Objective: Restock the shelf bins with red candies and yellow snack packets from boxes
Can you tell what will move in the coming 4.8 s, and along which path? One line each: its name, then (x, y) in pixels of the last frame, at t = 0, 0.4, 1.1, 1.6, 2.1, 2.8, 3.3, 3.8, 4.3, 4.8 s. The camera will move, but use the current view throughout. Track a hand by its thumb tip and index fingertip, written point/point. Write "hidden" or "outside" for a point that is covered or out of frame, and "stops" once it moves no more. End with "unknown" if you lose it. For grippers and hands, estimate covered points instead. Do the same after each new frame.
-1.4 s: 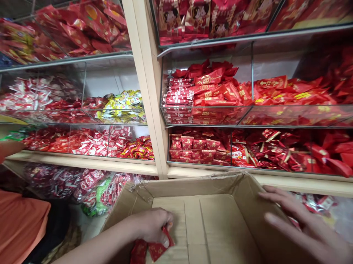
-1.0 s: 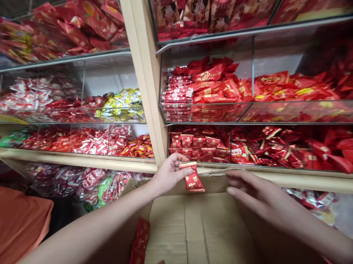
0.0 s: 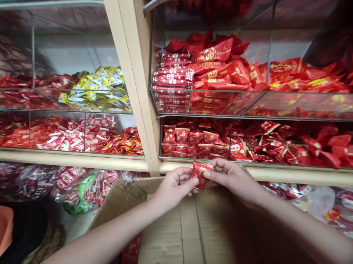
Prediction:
red candy packet with gold print: (200, 175) (196, 183) (228, 133) hidden hidden hidden hidden hidden hidden hidden
red candy packet with gold print: hidden hidden hidden hidden hidden hidden hidden (187, 174) (193, 171) (191, 184)
left hand: (201, 181)/(199, 174) (196, 183)/(192, 165) (211, 143)/(216, 134) (208, 142)/(211, 131) (208, 148)/(207, 138) (198, 214)/(198, 211) unknown
right hand: (205, 173)/(206, 171) (204, 181)/(200, 165) (236, 133)/(235, 131) (226, 134)/(222, 135) (218, 146)/(221, 141) (222, 152)/(223, 147) (230, 250)/(219, 246) (192, 174)/(184, 179) (200, 179)/(188, 163) (197, 180)/(200, 181)

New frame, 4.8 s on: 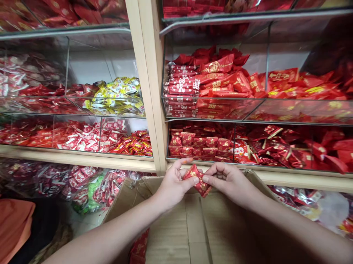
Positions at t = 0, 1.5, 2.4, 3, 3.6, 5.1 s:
red candy packet with gold print: (140, 244) (140, 244) (174, 194) (196, 160) (181, 155) (184, 158)
left hand: (202, 177)/(193, 160) (206, 215)/(210, 205) unknown
right hand: (203, 177)/(206, 178) (205, 133)/(215, 139) (203, 187)/(202, 188) (200, 160)/(199, 161) (204, 137)/(210, 144) (185, 164)/(189, 160)

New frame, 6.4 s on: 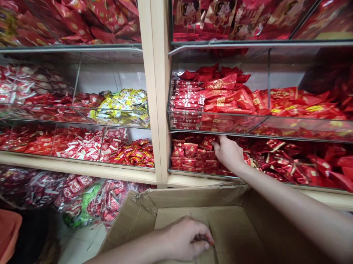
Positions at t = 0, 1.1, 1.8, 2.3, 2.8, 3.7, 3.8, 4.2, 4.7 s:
red candy packet with gold print: hidden hidden hidden (184, 180) (188, 177) (188, 177) (189, 174) (197, 166) (194, 166)
left hand: (207, 247)/(213, 246) outside unknown
right hand: (214, 142)/(215, 139) (202, 140)/(202, 145) (181, 254)/(187, 248) (196, 170)/(194, 179) (217, 148)/(213, 143) (211, 145)/(216, 153) (212, 144)/(217, 152) (197, 169)/(199, 153) (194, 176)/(196, 165)

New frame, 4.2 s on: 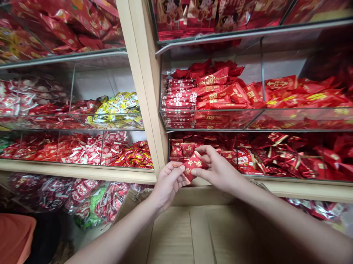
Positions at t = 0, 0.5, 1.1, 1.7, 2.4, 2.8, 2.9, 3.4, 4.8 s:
left hand: (185, 165)/(183, 166) (184, 169)/(182, 171) (192, 189)/(195, 189) (191, 195)/(197, 195) (190, 182)/(198, 176) (203, 161)/(203, 143) (204, 160)/(203, 142) (208, 162)/(207, 144) unknown
right hand: (193, 168)/(195, 152) (190, 176)/(193, 165) (218, 143)/(214, 132) (216, 142)/(207, 137) (205, 142)/(203, 143) (208, 145)/(206, 145) (210, 149)/(209, 148) (214, 141)/(214, 141) (220, 147)/(218, 147)

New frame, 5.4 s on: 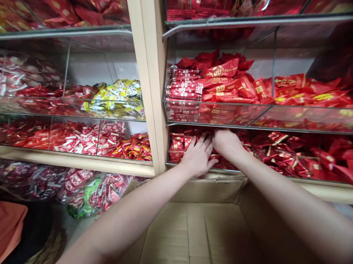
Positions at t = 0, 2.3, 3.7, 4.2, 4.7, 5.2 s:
red candy packet with gold print: hidden hidden outside outside outside (205, 221)
right hand: (216, 135)/(215, 136) (206, 129)/(201, 128) outside unknown

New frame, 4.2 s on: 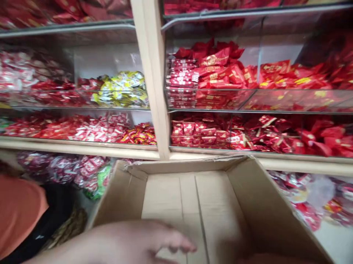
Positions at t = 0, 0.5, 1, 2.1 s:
red candy packet with gold print: (229, 258) (206, 246) (203, 178) (212, 119)
left hand: outside/(200, 247) (227, 246)/(223, 201) (202, 163)/(198, 161) (214, 115)/(212, 115)

